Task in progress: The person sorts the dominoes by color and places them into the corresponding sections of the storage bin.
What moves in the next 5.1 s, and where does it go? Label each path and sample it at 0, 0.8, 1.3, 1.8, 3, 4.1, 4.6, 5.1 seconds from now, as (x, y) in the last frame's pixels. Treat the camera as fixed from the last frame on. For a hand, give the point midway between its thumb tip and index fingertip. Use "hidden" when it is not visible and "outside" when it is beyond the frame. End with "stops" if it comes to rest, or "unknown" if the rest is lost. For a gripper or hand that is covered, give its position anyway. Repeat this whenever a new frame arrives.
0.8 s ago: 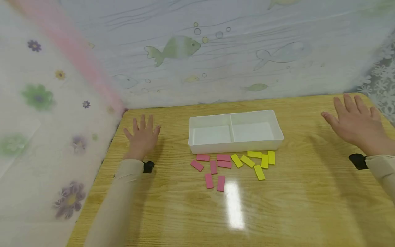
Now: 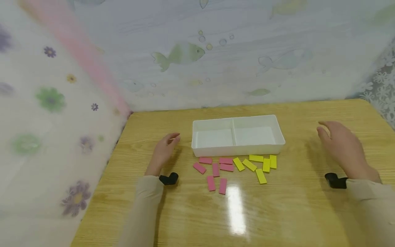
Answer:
yellow domino: (273, 162) (273, 162) (273, 162) (274, 161) (276, 159) (281, 158) (279, 154) (274, 150)
left hand: (178, 134) (189, 138) (189, 137) (190, 137) (188, 138) stops
right hand: (315, 125) (281, 150) (271, 156) (271, 159) (271, 160) (277, 152) (280, 151) (277, 149)

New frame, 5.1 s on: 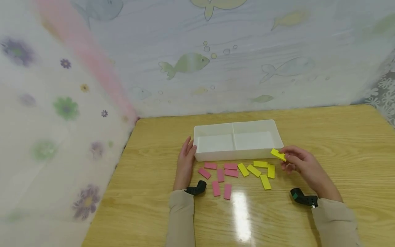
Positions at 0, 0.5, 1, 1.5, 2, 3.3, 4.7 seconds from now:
yellow domino: (278, 155) (273, 153) (269, 145) (262, 142) (256, 141) (249, 141) (241, 148)
right hand: (281, 154) (274, 152) (269, 149) (261, 148) (255, 149) (246, 151) (248, 150)

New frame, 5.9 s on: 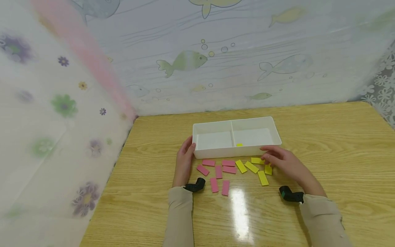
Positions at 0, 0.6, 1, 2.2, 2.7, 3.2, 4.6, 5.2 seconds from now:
right hand: (261, 153) (263, 158) (263, 159) (261, 164) (264, 163) (264, 163) (267, 161) (265, 158)

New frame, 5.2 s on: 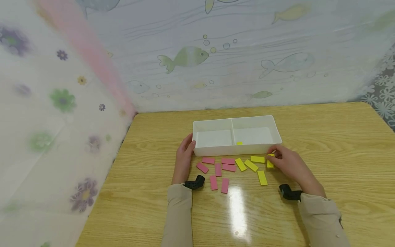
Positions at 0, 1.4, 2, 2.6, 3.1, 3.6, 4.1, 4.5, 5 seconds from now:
yellow domino: (270, 161) (269, 143) (267, 139) (266, 138) (267, 134) (265, 137) (257, 136) stops
right hand: (265, 156) (268, 143) (267, 141) (266, 140) (267, 138) (268, 139) (259, 140) (256, 141) (254, 141)

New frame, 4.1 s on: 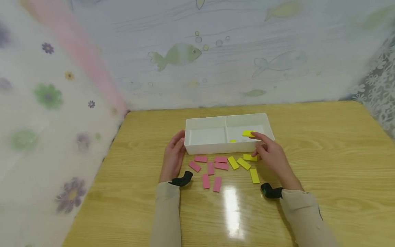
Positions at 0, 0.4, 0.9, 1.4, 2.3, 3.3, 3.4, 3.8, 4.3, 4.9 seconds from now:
yellow domino: (249, 134) (248, 136) (248, 135) (241, 126) (231, 125) stops
yellow domino: (250, 158) (250, 158) (250, 158) (250, 158) (250, 158) (250, 158) (250, 158) (243, 154) stops
yellow domino: (244, 164) (244, 164) (244, 164) (244, 164) (244, 164) (244, 164) (244, 164) (235, 156) stops
yellow domino: (233, 163) (233, 163) (233, 163) (233, 163) (233, 163) (233, 163) (233, 163) (225, 153) (222, 150) (222, 150)
left hand: (181, 135) (182, 135) (181, 135) (180, 124) stops
right hand: (252, 139) (249, 139) (246, 140) (240, 131) (239, 132) (240, 147) (239, 147) (239, 151) stops

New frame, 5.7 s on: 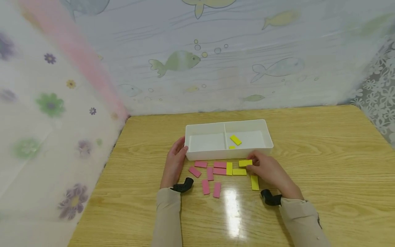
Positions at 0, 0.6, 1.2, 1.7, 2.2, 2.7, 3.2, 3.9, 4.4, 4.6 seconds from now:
yellow domino: (246, 163) (244, 163) (244, 160) (246, 152) (248, 149) (250, 144) stops
right hand: (245, 164) (245, 160) (245, 158) (248, 151) (251, 147) (252, 145) (251, 145) (248, 146) stops

